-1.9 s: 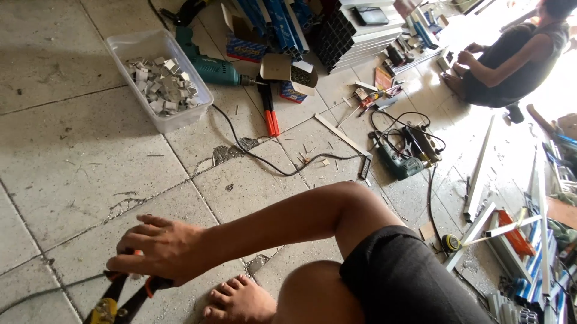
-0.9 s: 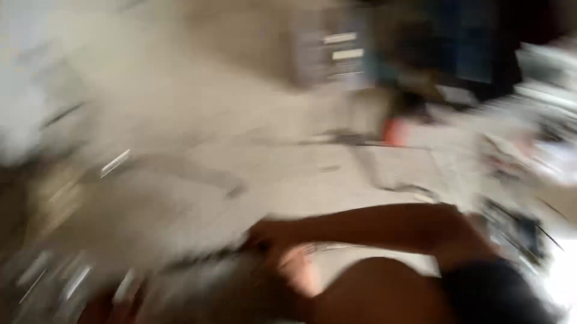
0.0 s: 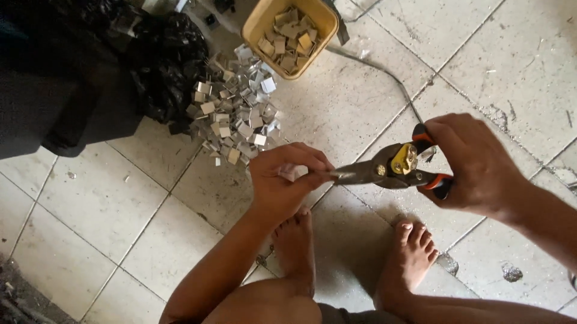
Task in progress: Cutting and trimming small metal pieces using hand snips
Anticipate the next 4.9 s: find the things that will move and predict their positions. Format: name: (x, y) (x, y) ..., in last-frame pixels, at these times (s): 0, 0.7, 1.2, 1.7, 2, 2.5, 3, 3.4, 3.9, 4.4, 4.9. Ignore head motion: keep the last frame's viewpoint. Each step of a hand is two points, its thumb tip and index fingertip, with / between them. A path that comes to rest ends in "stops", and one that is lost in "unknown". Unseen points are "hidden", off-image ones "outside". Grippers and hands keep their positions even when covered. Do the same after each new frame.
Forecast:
tin snips with orange-black handles: (401, 167) (395, 173) (395, 171) (399, 167) (423, 122) (412, 182) (401, 181) (387, 185) (394, 185) (390, 183) (387, 188)
small metal angle piece: (328, 174) (318, 201) (319, 197) (291, 92) (278, 40) hidden hidden hidden hidden hidden hidden
small metal angle piece: hidden hidden hidden hidden hidden hidden (291, 162) (321, 179) (321, 186) (324, 189) (322, 192)
left hand: (330, 180)/(318, 170) (317, 201)/(306, 195) (316, 197)/(306, 194) (305, 187)/(302, 190) (280, 52)/(271, 38) (279, 149)/(278, 141) (294, 164)/(294, 160) (318, 184)/(314, 179) (318, 188)/(312, 182) (319, 190)/(313, 185) (316, 190)/(309, 189)
right hand: (422, 175)/(421, 135) (413, 171)/(407, 126) (401, 170)/(407, 124) (420, 163)/(434, 136) (453, 138)/(456, 95) (441, 209)/(437, 171) (426, 214)/(420, 167) (410, 214)/(404, 162) (411, 181)/(416, 168) (400, 184)/(409, 156) (394, 187)/(411, 157)

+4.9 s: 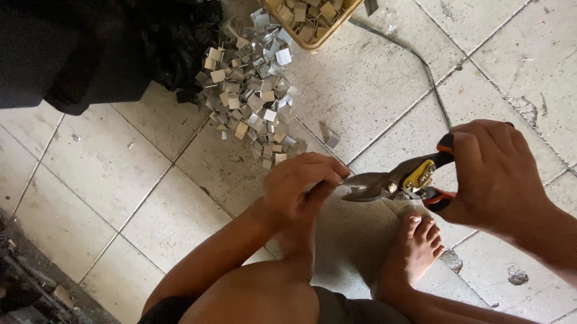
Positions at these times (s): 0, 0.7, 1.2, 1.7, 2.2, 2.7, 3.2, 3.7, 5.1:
tin snips with orange-black handles: (417, 180) (448, 142) (428, 162) (431, 169) (428, 181) (431, 177) (439, 166) (427, 181) (427, 179)
small metal angle piece: (332, 140) (332, 140) (332, 141) (361, 157) (370, 167) (369, 171) hidden hidden hidden
left hand: (341, 179)/(334, 179) (296, 22)/outside (333, 142)/(336, 132) (360, 166)/(366, 156) (367, 177)/(368, 170) (363, 179)/(363, 173) (325, 40)/(329, 4) (318, 140)/(317, 137) (355, 181)/(347, 179)
right hand: (426, 178)/(452, 147) (476, 183)/(482, 143) (462, 193)/(465, 149) (464, 202)/(465, 147) (456, 209)/(458, 154) (469, 182)/(469, 164) (471, 200)/(472, 162) (461, 211)/(458, 177) (455, 183)/(456, 161)

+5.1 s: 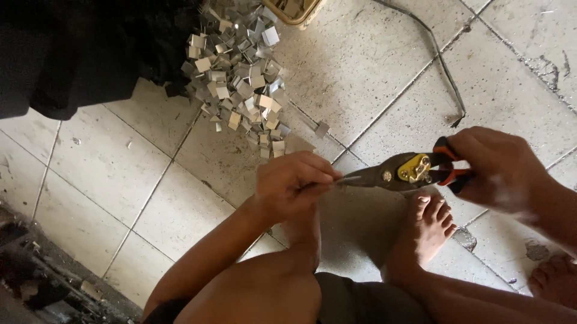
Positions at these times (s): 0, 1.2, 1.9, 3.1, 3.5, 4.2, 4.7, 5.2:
tin snips with orange-black handles: (414, 170) (421, 156) (421, 174) (429, 146) (417, 156) (410, 149) (410, 145) (422, 128)
small metal angle piece: (322, 130) (322, 129) (354, 180) hidden hidden hidden hidden hidden
left hand: (333, 182)/(324, 181) (322, 131)/(326, 126) (351, 180)/(352, 175) (286, 39)/(278, 7) (283, 81)/(287, 62) (291, 78)/(294, 61) (304, 79)/(307, 70) (335, 114)/(331, 94)
right hand: (443, 172)/(443, 150) (456, 192)/(452, 146) (446, 190)/(450, 144) (453, 176)/(452, 138) (457, 181)/(453, 145) (445, 172)/(456, 126) (455, 165)/(453, 130) (458, 162)/(460, 120)

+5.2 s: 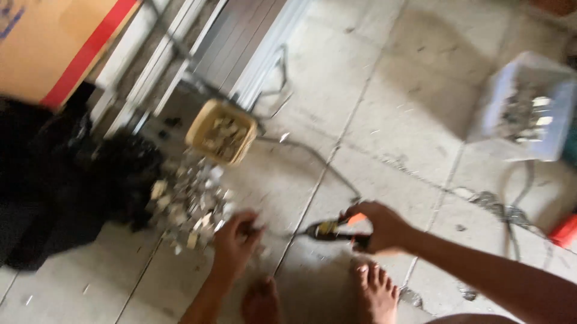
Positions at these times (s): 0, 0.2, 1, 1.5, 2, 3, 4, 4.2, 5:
tin snips with orange-black handles: (328, 231) (327, 212) (332, 209) (329, 219) (335, 221) (315, 227) (333, 211) (330, 212) (343, 221)
small metal angle piece: (255, 227) (257, 215) (256, 217) (264, 225) (264, 235) (262, 248) (262, 229) (259, 229) hidden
left hand: (264, 232)/(257, 219) (272, 220)/(261, 204) (258, 219)/(263, 203) (268, 230)/(258, 220) (267, 239)/(262, 228) (260, 253)/(257, 242) (258, 233)/(248, 227) (256, 234)/(248, 227) (218, 198)/(209, 182)
right hand: (360, 249)/(347, 220) (347, 241)/(343, 200) (352, 242)/(345, 197) (353, 250)/(339, 202) (369, 236)/(350, 197) (360, 229)/(334, 196) (360, 222)/(342, 189) (362, 230)/(336, 188) (366, 241)/(353, 212)

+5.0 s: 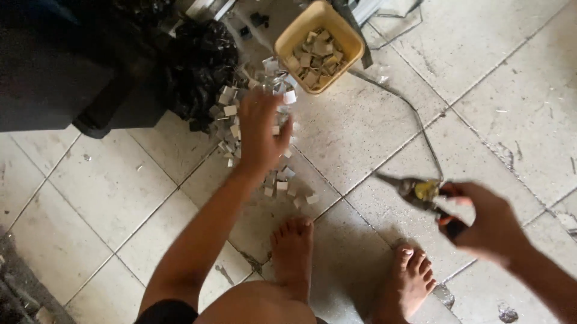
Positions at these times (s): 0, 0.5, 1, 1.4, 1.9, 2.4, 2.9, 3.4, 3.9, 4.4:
tin snips with orange-black handles: (425, 193) (388, 228) (402, 194) (397, 199) (406, 182) (408, 214) (397, 218) (405, 207) (400, 208) (408, 195)
small metal angle piece: hidden hidden (332, 180) (339, 197) (328, 187) hidden hidden hidden hidden hidden
small metal angle piece: hidden hidden hidden hidden hidden hidden hidden (323, 162) (343, 197) (335, 191)
left hand: (292, 122)/(290, 99) (279, 152)/(279, 148) (326, 185)/(321, 180) (332, 200)/(331, 193) (320, 190)/(316, 181) (310, 102)/(309, 91) (291, 133)/(292, 122) (322, 168)/(325, 160) (344, 205)/(346, 198) (335, 194)/(334, 191)
right hand: (446, 225)/(444, 187) (414, 255)/(404, 230) (404, 237)/(410, 185) (416, 218)/(413, 182) (424, 199)/(423, 173) (422, 248)/(424, 219) (426, 241)/(419, 209) (417, 241)/(420, 199) (425, 231)/(420, 188) (444, 206)/(439, 188)

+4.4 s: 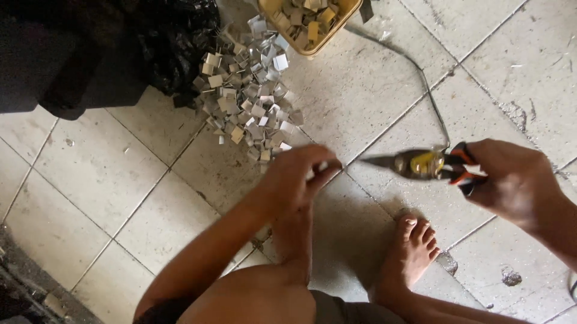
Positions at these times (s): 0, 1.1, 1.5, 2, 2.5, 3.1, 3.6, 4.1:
tin snips with orange-black handles: (425, 164) (418, 171) (410, 174) (405, 186) (412, 181) (417, 181) (414, 182) (411, 172)
small metal angle piece: hidden (308, 109) (333, 163) (346, 180) (346, 191) hidden hidden hidden
left hand: (337, 169)/(335, 166) (312, 117)/(312, 113) (333, 169)/(322, 157) (343, 183)/(334, 174) (344, 191)/(332, 184) (300, 96)/(301, 84) (301, 94)/(300, 93) (349, 168)/(350, 159)
right hand: (467, 175)/(463, 155) (450, 205)/(452, 166) (419, 218)/(424, 164) (419, 201)/(426, 166) (437, 177)/(442, 171) (451, 205)/(447, 164) (448, 204)/(445, 165) (431, 212)/(428, 164)

